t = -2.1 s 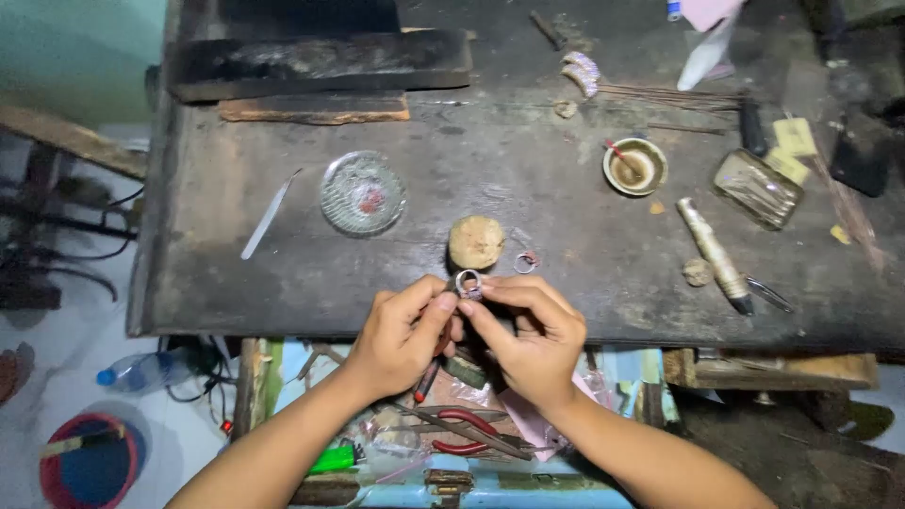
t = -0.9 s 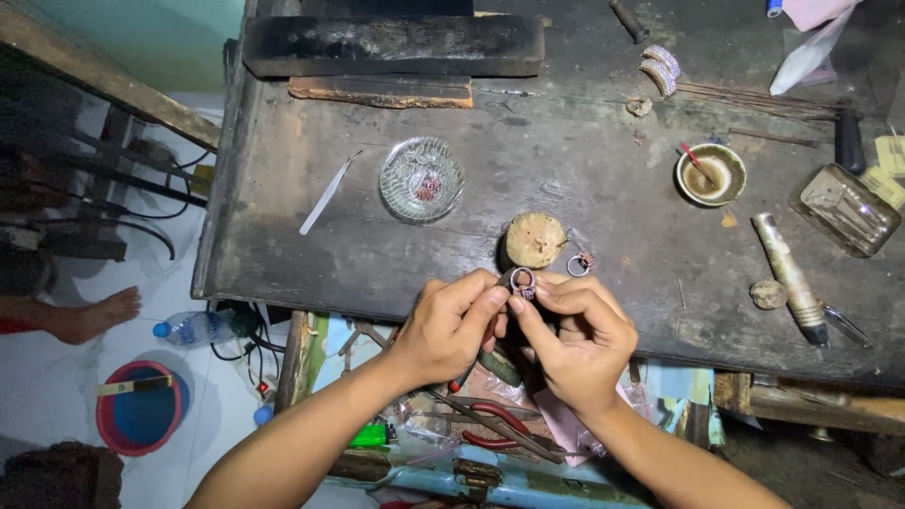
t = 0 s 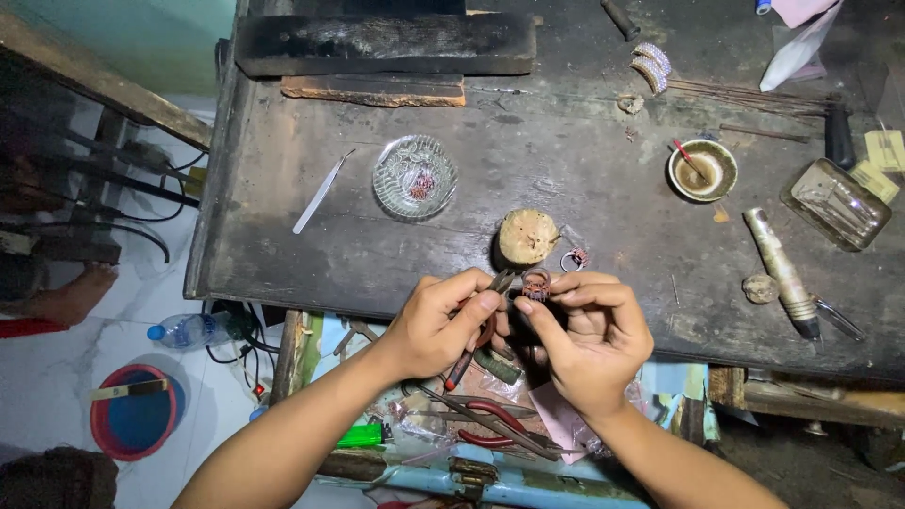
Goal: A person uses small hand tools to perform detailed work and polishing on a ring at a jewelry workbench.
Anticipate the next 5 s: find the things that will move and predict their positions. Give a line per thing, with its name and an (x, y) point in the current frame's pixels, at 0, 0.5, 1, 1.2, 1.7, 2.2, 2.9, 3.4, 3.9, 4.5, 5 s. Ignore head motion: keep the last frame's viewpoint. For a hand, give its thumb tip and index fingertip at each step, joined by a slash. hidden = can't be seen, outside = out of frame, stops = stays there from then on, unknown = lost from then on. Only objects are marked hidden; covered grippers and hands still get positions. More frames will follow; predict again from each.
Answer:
silver ring with red stones: (534, 286) (534, 282) (532, 282) (528, 280) (519, 282) stops
right hand: (530, 300)/(573, 303) (531, 299)/(580, 301) (529, 299)/(578, 300) (526, 299)/(573, 296) (519, 299)/(543, 290) (517, 295)/(539, 288) (516, 294)/(541, 288) (513, 295)/(536, 294) stops

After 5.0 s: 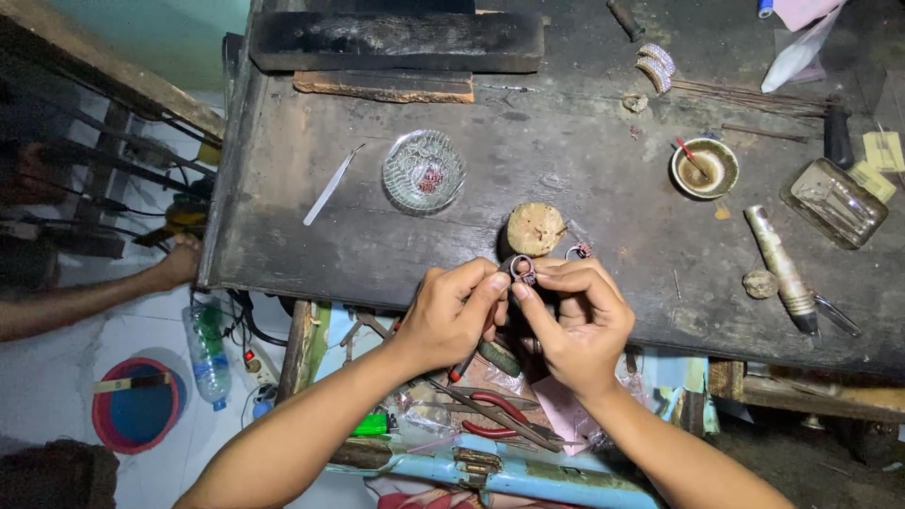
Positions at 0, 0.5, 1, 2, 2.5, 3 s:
silver ring with red stones: (522, 269) (522, 269) (511, 287) (536, 306) (527, 302) (560, 321)
small red-handled pliers: (482, 317) (448, 276) (446, 257) stops
black foot bellows pump with yellow pedal: hidden hidden hidden (311, 308) (309, 332) (307, 341)
left hand: (502, 277)/(507, 312) (460, 267)/(473, 269) (128, 233)/(160, 238) (322, 314)/(323, 327) (354, 370)/(321, 349) (360, 310)/(348, 298)
right hand: (519, 285)/(540, 286) (516, 284)/(542, 291) (509, 296)/(538, 302) (528, 308)/(560, 312) (520, 305)/(549, 307) (554, 324)/(584, 321)

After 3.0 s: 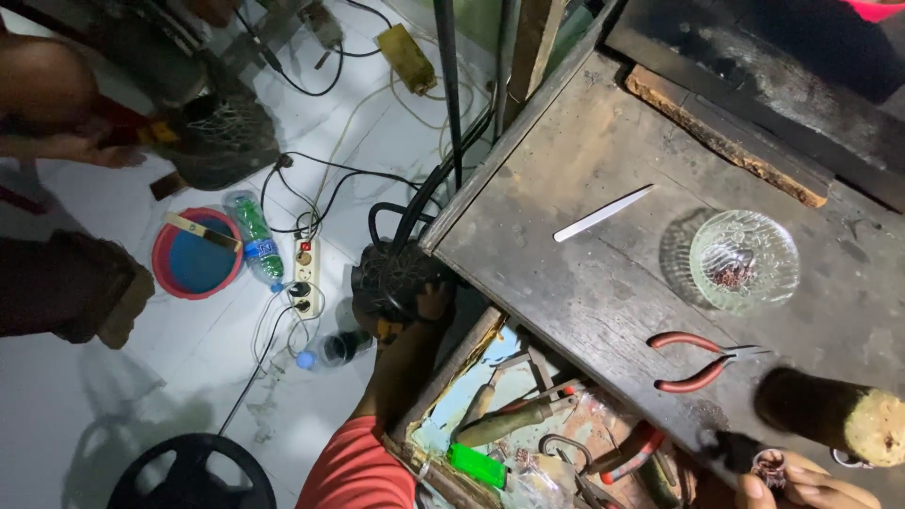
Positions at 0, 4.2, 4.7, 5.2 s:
black foot bellows pump with yellow pedal: (394, 283) (386, 243) (383, 193) (400, 232)
left hand: (456, 282)/(452, 265) (373, 294)/(353, 288) (338, 225)/(311, 203) (362, 257)/(358, 242)

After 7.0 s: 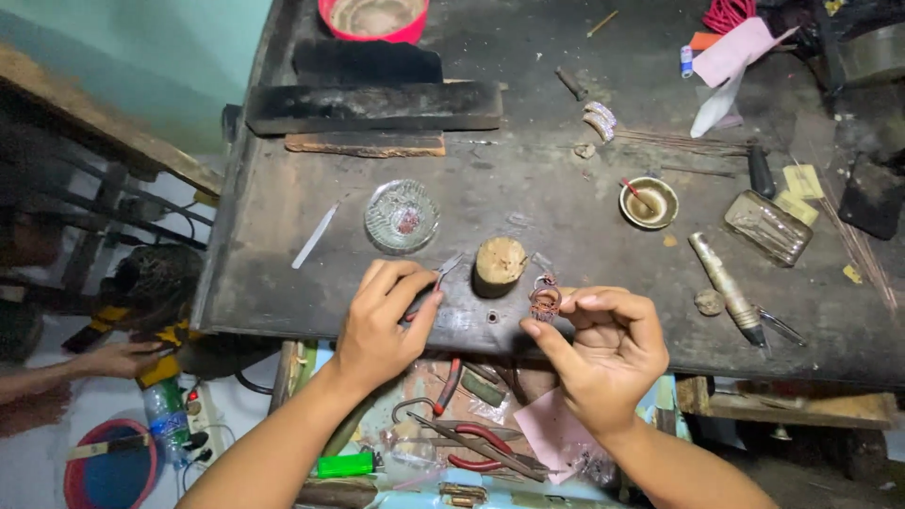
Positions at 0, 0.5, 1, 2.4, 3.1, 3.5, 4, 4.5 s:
silver ring with red stones: (544, 300) (545, 303) (543, 306) (505, 315) (496, 310) (492, 306) (491, 302) (489, 299)
small red-handled pliers: (428, 286) (421, 282) (421, 304) (473, 305) (452, 344) stops
left hand: (435, 293)/(433, 277) (428, 310)/(412, 270) (407, 307)/(436, 297) (492, 316)/(508, 315) (460, 320)/(480, 327) (465, 318)/(476, 338) (466, 316)/(479, 329) (466, 306)/(483, 318)
right hand: (531, 328)/(588, 309) (529, 329)/(590, 308) (527, 331)/(589, 309) (504, 340)/(544, 310) (499, 333)/(519, 308) (496, 331)/(519, 306) (495, 328)/(518, 302) (497, 319)/(508, 301)

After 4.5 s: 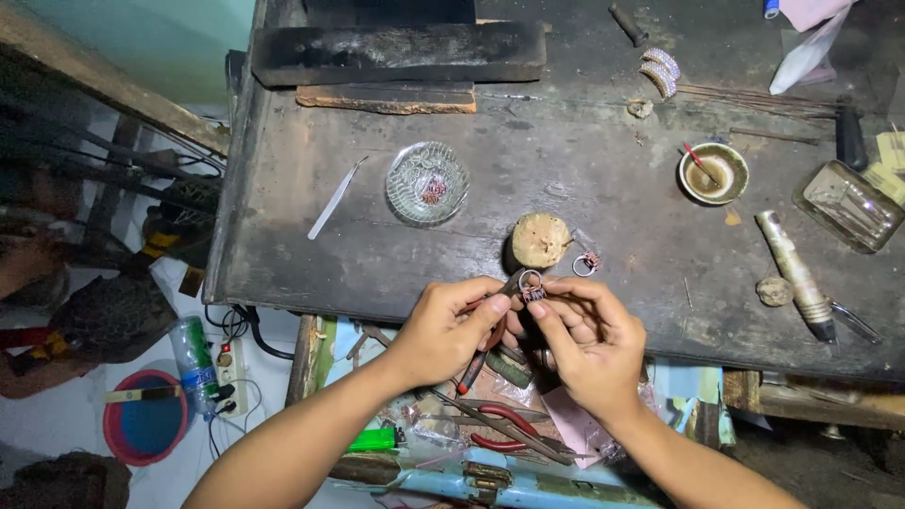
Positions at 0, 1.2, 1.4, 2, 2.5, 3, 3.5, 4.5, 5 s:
silver ring with red stones: (530, 286) (530, 285) (530, 284) (531, 284) (532, 283) (561, 302) (556, 304) (561, 302) (557, 310)
left hand: (507, 294)/(525, 308) (506, 292)/(521, 320) (507, 293)/(520, 324) (506, 292)/(518, 323) (505, 293)/(520, 316) (506, 323)/(520, 333) (502, 319)/(516, 328) (489, 315)/(507, 323) (486, 312)/(504, 319)
right hand: (538, 308)/(552, 288) (539, 301)/(551, 293) (541, 299)/(551, 295) (540, 297)/(553, 297) (538, 297)/(552, 297) (559, 322)/(604, 315) (556, 328)/(608, 314) (559, 327)/(612, 309) (542, 328)/(571, 306)

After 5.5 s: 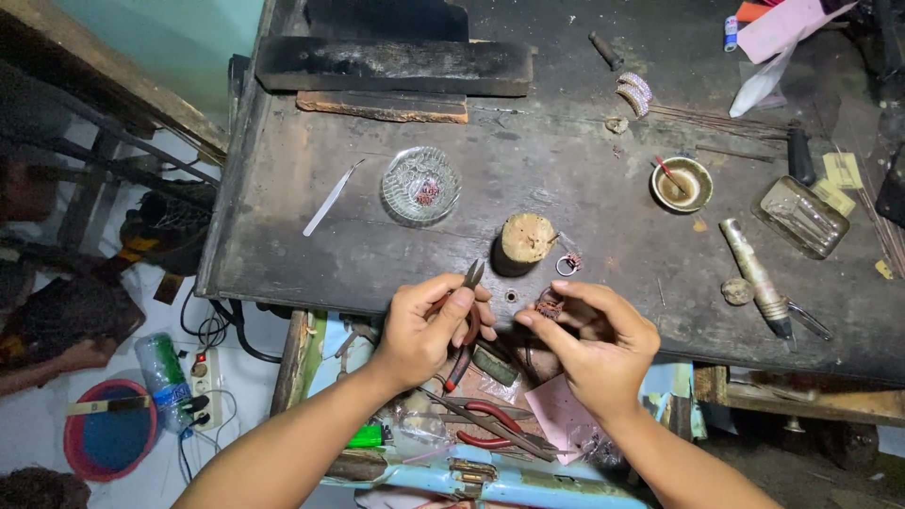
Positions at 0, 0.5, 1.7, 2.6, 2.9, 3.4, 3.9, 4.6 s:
silver ring with red stones: (549, 303) (541, 295) (537, 299) (547, 304) (544, 306) (546, 303) (542, 301) (635, 237)
small red-handled pliers: (464, 317) (463, 318) (470, 328) (427, 283) stops
left hand: (469, 293)/(484, 304) (471, 296)/(487, 306) (482, 307)/(496, 315) (437, 267)/(456, 281) stops
right hand: (522, 315)/(555, 291) (533, 315)/(571, 268) (530, 322)/(574, 297) (535, 323)/(568, 278) (535, 325)/(570, 286) (539, 324)/(564, 284) (541, 321)/(552, 281) (628, 256)/(650, 223)

